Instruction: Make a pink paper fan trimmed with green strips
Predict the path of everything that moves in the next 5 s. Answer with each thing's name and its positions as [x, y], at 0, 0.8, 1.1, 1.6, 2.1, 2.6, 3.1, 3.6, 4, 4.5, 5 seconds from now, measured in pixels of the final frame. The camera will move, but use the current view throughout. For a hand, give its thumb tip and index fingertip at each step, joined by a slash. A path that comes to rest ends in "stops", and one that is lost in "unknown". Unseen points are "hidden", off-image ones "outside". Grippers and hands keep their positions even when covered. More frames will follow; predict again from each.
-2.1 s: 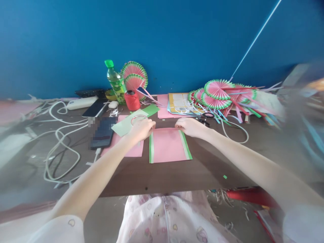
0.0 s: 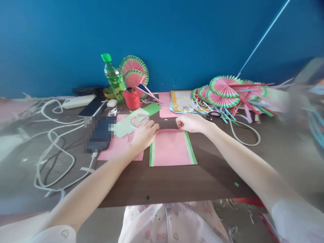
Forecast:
pink paper sheet with green trim: [171, 147] [171, 142] [172, 119] [169, 112] [169, 126] stops
left hand: [157, 130]/[156, 132] [160, 125]/[160, 126] [160, 103]/[160, 106] [158, 108]/[158, 110] [161, 140]/[157, 138] [158, 139]/[156, 139] [158, 141]/[154, 139] [159, 142]/[156, 139] [157, 142]/[151, 136] [156, 139]/[153, 140] [154, 141]/[152, 139]
right hand: [182, 129]/[181, 130] [182, 124]/[182, 123] [183, 102]/[180, 103] [181, 110]/[178, 112] [179, 137]/[181, 136] [177, 138]/[180, 137] [176, 140]/[179, 138] [176, 140]/[180, 137] [177, 138]/[183, 132] stops

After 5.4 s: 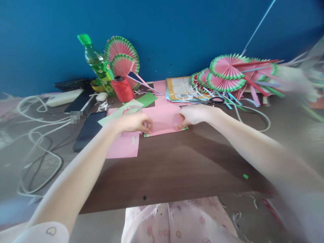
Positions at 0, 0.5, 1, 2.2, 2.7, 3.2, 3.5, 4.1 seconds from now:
pink paper sheet with green trim: [165, 117] [164, 118] [163, 118] [166, 96] [169, 134] stops
left hand: [150, 133]/[148, 134] [147, 132]/[148, 134] [148, 134]/[154, 136] [133, 78]/[143, 78] [148, 121]/[152, 120] unknown
right hand: [175, 129]/[183, 122] [177, 128]/[177, 126] [179, 129]/[175, 130] [188, 69]/[176, 73] [175, 117]/[174, 119] [180, 118]/[175, 119] [183, 117]/[176, 119] [183, 116]/[176, 119]

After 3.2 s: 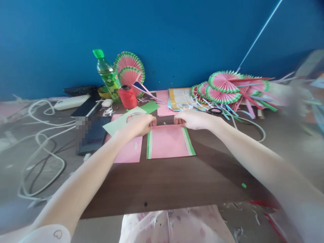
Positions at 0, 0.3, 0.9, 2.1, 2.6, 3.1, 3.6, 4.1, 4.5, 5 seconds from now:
pink paper sheet with green trim: [169, 140] [170, 141] [169, 141] [168, 143] [170, 144] [170, 143] [166, 114] [166, 123] stops
right hand: [181, 126]/[177, 126] [184, 125]/[178, 127] [184, 124]/[178, 126] [180, 137]/[173, 128] [179, 128]/[176, 130] [178, 127]/[176, 127] [176, 115]/[173, 117] [176, 128]/[173, 129] [174, 129]/[173, 128] [173, 129]/[172, 128]

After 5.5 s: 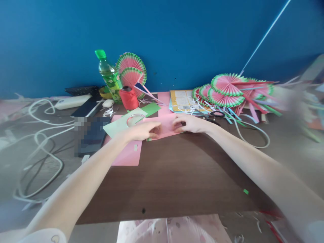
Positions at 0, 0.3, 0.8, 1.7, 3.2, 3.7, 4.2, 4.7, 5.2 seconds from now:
pink paper sheet with green trim: [167, 126] [166, 125] [166, 125] [165, 120] [168, 136] [168, 136] [169, 137] stops
left hand: [159, 137]/[157, 135] [159, 137]/[157, 136] [157, 133]/[159, 136] [155, 123]/[155, 126] [151, 126]/[155, 126] [148, 126]/[154, 126] [151, 130]/[157, 131] [158, 138]/[164, 132] [161, 128]/[160, 127]
right hand: [175, 133]/[172, 130] [175, 132]/[171, 131] [175, 132]/[173, 132] [178, 127]/[176, 130] [186, 123]/[176, 126] [185, 124]/[176, 127] [180, 128]/[176, 129] [179, 133]/[174, 132] [181, 125]/[177, 128]

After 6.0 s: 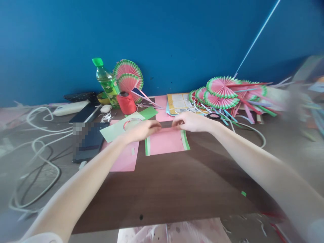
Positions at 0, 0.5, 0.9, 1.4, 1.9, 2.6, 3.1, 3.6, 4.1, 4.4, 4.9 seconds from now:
pink paper sheet with green trim: [167, 141] [165, 108] [165, 128] stops
left hand: [160, 128]/[160, 129] [155, 115]/[155, 117] [155, 130]/[157, 131] [154, 131]/[155, 133] [155, 132]/[155, 132] [155, 132]/[154, 132] [156, 132]/[156, 132] [158, 128]/[157, 130] [153, 134]/[156, 133] [153, 133]/[157, 133] [154, 137]/[154, 135]
right hand: [176, 127]/[172, 130] [174, 113]/[172, 116] [174, 130]/[173, 130] [174, 133]/[175, 133] [175, 134]/[175, 132] [175, 135]/[177, 132] [174, 135]/[167, 133] [174, 136]/[166, 137] [176, 135]/[166, 137] [175, 135]/[169, 135] [178, 137]/[177, 134]

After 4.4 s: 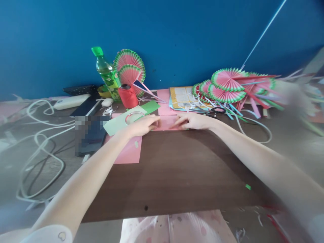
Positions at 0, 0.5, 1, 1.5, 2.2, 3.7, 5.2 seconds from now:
pink paper sheet with green trim: [168, 123] [170, 123] [167, 112] [170, 132] stops
left hand: [155, 127]/[159, 127] [157, 131]/[156, 129] [153, 108]/[155, 109] [153, 124]/[156, 123] [149, 124]/[155, 124] [154, 128]/[159, 126] [161, 125]/[160, 125]
right hand: [178, 129]/[171, 129] [181, 131]/[180, 128] [183, 108]/[178, 109] [181, 121]/[178, 123] [186, 122]/[180, 125] [183, 126]/[179, 129] [179, 127]/[176, 123]

